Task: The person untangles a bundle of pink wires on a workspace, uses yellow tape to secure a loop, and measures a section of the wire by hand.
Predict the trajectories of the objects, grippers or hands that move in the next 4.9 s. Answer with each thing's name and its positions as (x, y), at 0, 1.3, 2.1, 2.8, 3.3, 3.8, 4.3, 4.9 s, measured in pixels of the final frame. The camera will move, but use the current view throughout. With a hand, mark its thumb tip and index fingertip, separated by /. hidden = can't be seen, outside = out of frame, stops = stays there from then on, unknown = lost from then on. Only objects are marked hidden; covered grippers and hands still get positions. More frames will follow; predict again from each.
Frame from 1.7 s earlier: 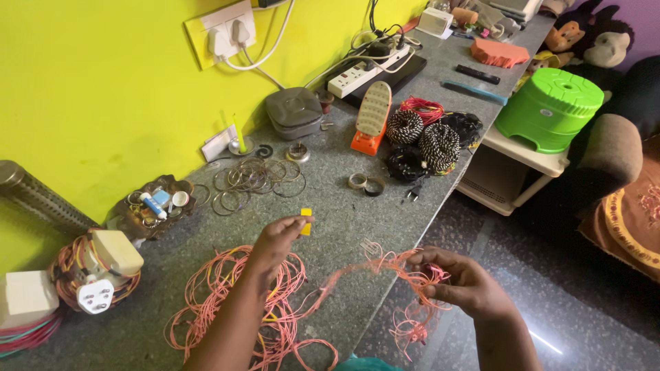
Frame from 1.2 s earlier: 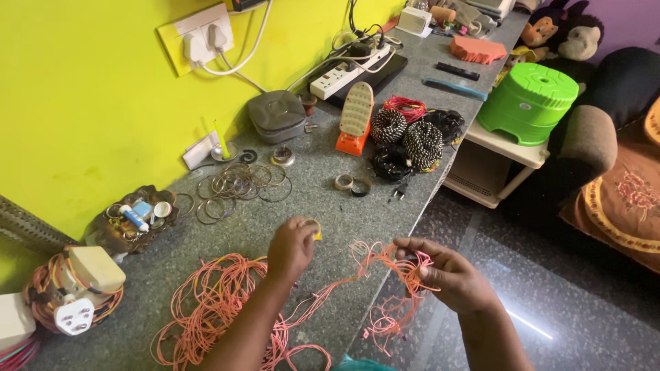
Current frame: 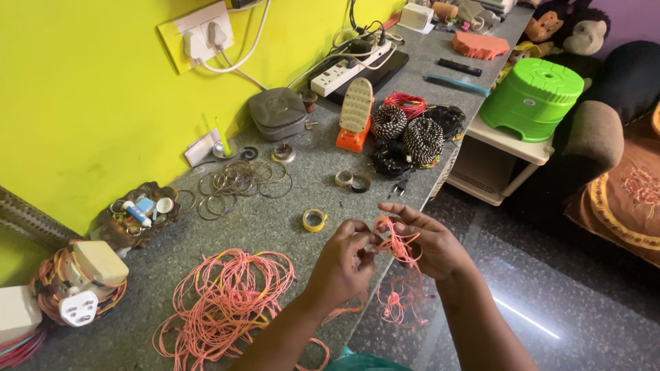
tangled pink wire bundle: (397, 247) (351, 246) (323, 236) (337, 257) (329, 266) (328, 268) (329, 268) (332, 264)
left hand: (375, 258)/(380, 241) (301, 249)/(306, 246) (279, 246)/(287, 242) (302, 258)/(305, 252) (307, 257)/(313, 253) (309, 258)/(315, 251) (311, 260)/(316, 252) (315, 259)/(321, 254)
right hand: (400, 222)/(381, 206) (436, 249)/(415, 230) (421, 219)/(422, 204) (482, 218)/(481, 214) (437, 235)/(432, 238) (366, 258)/(364, 248) (347, 273)/(343, 267) (350, 260)/(351, 257)

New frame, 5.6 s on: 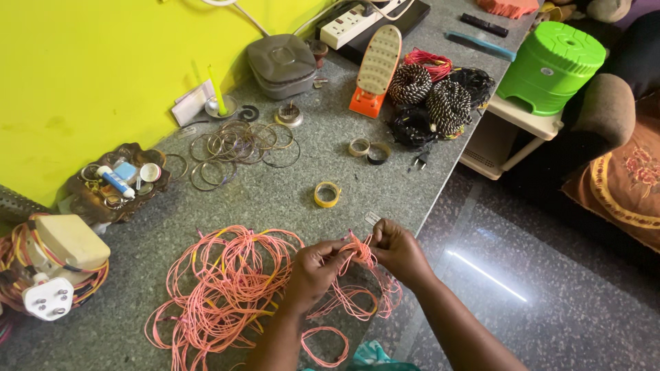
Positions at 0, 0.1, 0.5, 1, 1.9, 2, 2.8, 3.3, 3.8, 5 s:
tangled pink wire bundle: (358, 257) (359, 257) (360, 258) (343, 245) (349, 253) (349, 253) (342, 257) (343, 261) (347, 256) (348, 263)
left hand: (350, 254)/(354, 245) (351, 254)/(354, 245) (354, 258)/(354, 245) (336, 246)/(339, 246) (328, 244)/(331, 246) (327, 243)/(330, 247) (313, 239)/(317, 243) (332, 244)/(328, 240) (335, 248)/(333, 244) (335, 245)/(335, 248)
right hand: (364, 248)/(377, 241) (362, 246)/(375, 241) (357, 251)/(366, 238) (352, 251)/(352, 244) (388, 243)/(368, 234) (393, 243)/(378, 249) (422, 273)/(398, 286) (367, 264)/(351, 268) (345, 273)/(342, 272) (364, 273)/(363, 276)

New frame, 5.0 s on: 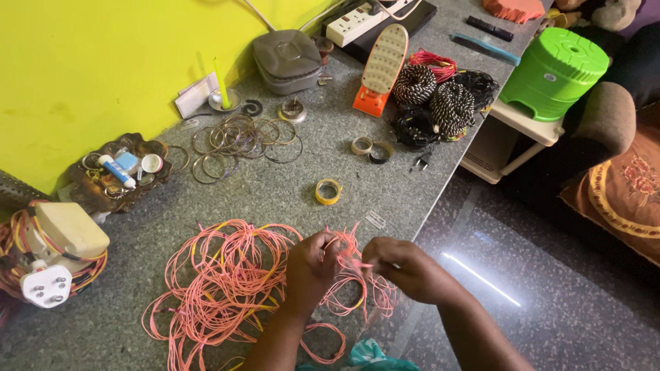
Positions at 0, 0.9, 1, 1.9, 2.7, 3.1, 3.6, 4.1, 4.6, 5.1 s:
tangled pink wire bundle: (349, 260) (348, 257) (347, 257) (347, 254) (354, 259) (343, 252) stops
left hand: (337, 241)/(336, 244) (336, 242)/(331, 238) (340, 245)/(335, 238) (337, 241)/(334, 236) (344, 247)/(346, 244) (325, 234)/(327, 232) (317, 231)/(321, 233) (318, 232)/(324, 231) (321, 234)/(322, 231) (322, 237)/(324, 235)
right hand: (365, 270)/(364, 273) (388, 282)/(370, 262) (367, 274)/(358, 266) (365, 258)/(362, 258) (377, 253)/(379, 260) (460, 226)/(464, 229) (628, 219)/(625, 220) (491, 297)/(482, 294) (396, 251)/(385, 245) (375, 250)/(378, 242)

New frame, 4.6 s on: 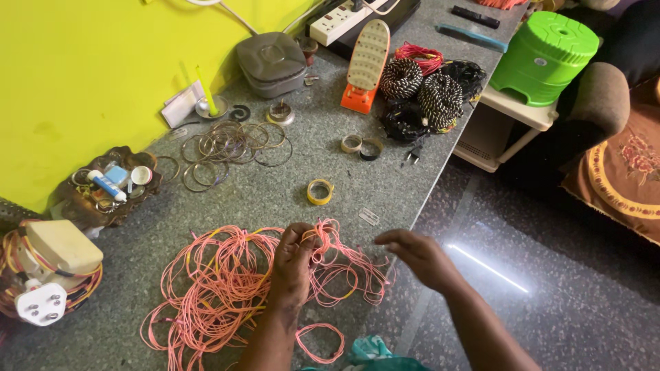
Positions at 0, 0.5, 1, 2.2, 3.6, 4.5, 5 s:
tangled pink wire bundle: (334, 251) (335, 249) (336, 250) (340, 251) (355, 244) (351, 248) (344, 257)
left hand: (314, 235)/(316, 232) (315, 237)/(317, 235) (323, 238)/(327, 238) (313, 234)/(318, 234) (336, 244)/(334, 248) stops
right hand: (391, 247)/(381, 241) (369, 247)/(372, 239) (355, 256)/(359, 242) (408, 208)/(405, 212) (440, 246)/(435, 247) (452, 262)/(449, 255) (364, 263)/(354, 256)

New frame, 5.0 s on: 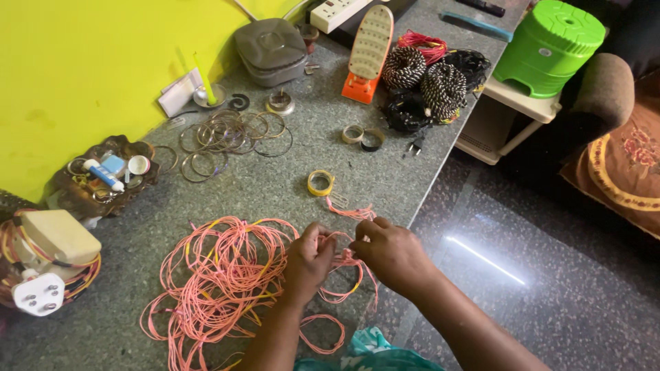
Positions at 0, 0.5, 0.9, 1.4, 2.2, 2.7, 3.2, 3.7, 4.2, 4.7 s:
tangled pink wire bundle: (344, 250) (347, 243) (344, 244) (341, 244) (350, 227) (343, 231) (334, 232) (339, 242) (345, 246) (356, 246)
left hand: (334, 238)/(332, 241) (328, 232)/(327, 236) (321, 227)/(326, 226) (322, 236)/(331, 218) (336, 241)/(335, 229) (316, 226)/(326, 232) (319, 228)/(326, 230) (328, 233)/(337, 238) (339, 240)/(345, 248) (340, 246)/(350, 252)
right hand: (364, 258)/(354, 250) (456, 208)/(450, 205) (509, 263)/(511, 259) (379, 275)/(372, 267) (392, 224)/(389, 205) (464, 202)/(450, 189) (508, 225)/(499, 216) (400, 250)/(396, 240) (356, 235)/(351, 241) (375, 218)/(387, 178)

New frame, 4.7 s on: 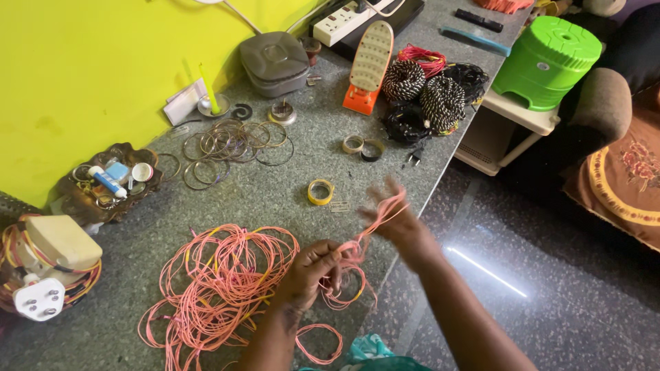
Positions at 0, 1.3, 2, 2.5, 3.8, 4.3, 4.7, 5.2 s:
tangled pink wire bundle: (353, 253) (340, 254) (335, 255) (338, 257) (336, 256) (336, 254) (337, 258) (330, 253)
left hand: (337, 253)/(347, 259) (314, 237)/(324, 240) (315, 236)/(321, 239) (315, 236)/(322, 238) (317, 237)/(323, 238) (320, 239)/(328, 239) (325, 239)/(334, 238) (310, 230)/(317, 233)
right hand: (371, 224)/(383, 185) (448, 246)/(451, 242) (406, 223)/(402, 218) (567, 212)/(558, 213) (359, 247)/(356, 240) (430, 213)/(421, 212) (442, 229)/(432, 238) (519, 213)/(512, 208)

